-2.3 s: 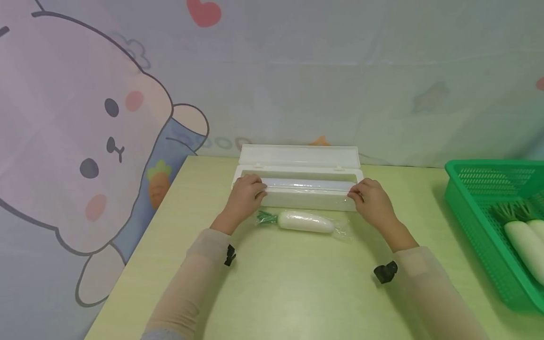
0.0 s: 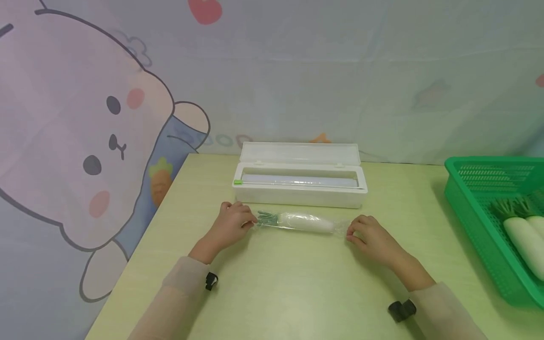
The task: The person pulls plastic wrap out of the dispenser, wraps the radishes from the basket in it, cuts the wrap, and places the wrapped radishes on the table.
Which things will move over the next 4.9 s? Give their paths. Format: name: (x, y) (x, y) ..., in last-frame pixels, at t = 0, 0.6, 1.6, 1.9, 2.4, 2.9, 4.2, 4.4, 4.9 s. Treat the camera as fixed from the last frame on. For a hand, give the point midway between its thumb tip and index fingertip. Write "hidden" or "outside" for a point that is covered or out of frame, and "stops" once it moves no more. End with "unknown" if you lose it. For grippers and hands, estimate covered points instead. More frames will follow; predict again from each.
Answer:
white radish with green top: (302, 222) (301, 226) (301, 229) (300, 230) (293, 231) (285, 267) (236, 223) (215, 218) (201, 216)
sheet of clear plastic wrap: (303, 223) (302, 227) (301, 230) (300, 230) (293, 231) (285, 267) (238, 223) (218, 217) (204, 216)
left hand: (254, 220) (256, 222) (255, 221) (251, 224) (253, 205) (274, 206) (194, 213) (175, 210) (162, 210)
right hand: (341, 235) (337, 235) (331, 234) (332, 237) (322, 253) (295, 313) (270, 218) (252, 213) (236, 212)

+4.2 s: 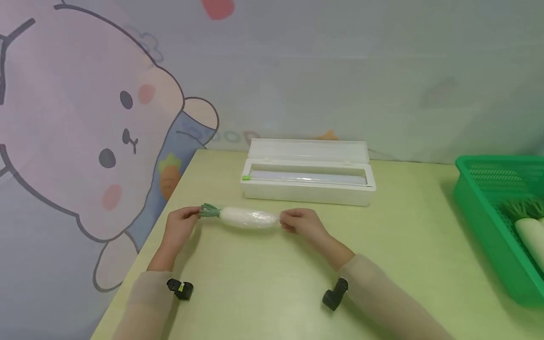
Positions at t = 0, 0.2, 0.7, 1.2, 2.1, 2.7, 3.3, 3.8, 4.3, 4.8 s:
white radish with green top: (245, 218) (224, 213) (210, 211) (211, 213) (195, 210) stops
sheet of clear plastic wrap: (246, 218) (226, 213) (212, 211) (214, 213) hidden hidden hidden hidden hidden hidden
left hand: (203, 208) (185, 205) (171, 204) (174, 204) (231, 159) (256, 175) (257, 178) (256, 175) (258, 165) (262, 164)
right hand: (278, 214) (260, 209) (244, 208) (246, 209) (317, 164) (349, 176) (351, 182) (352, 178) (354, 169) (349, 169)

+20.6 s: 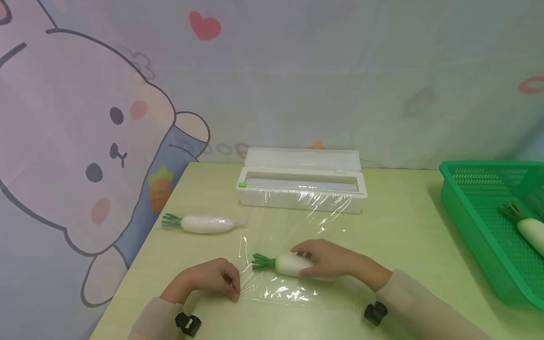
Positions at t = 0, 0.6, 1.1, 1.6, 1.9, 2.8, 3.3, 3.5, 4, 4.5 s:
left hand: (238, 289) (238, 289) (238, 289) (238, 286) (237, 276) (241, 247) (245, 245) (245, 244) (245, 243) (262, 241)
right hand: (293, 256) (332, 262) (343, 298) (345, 292) (345, 282) (341, 256) (338, 256) (338, 255) (340, 255) (332, 240)

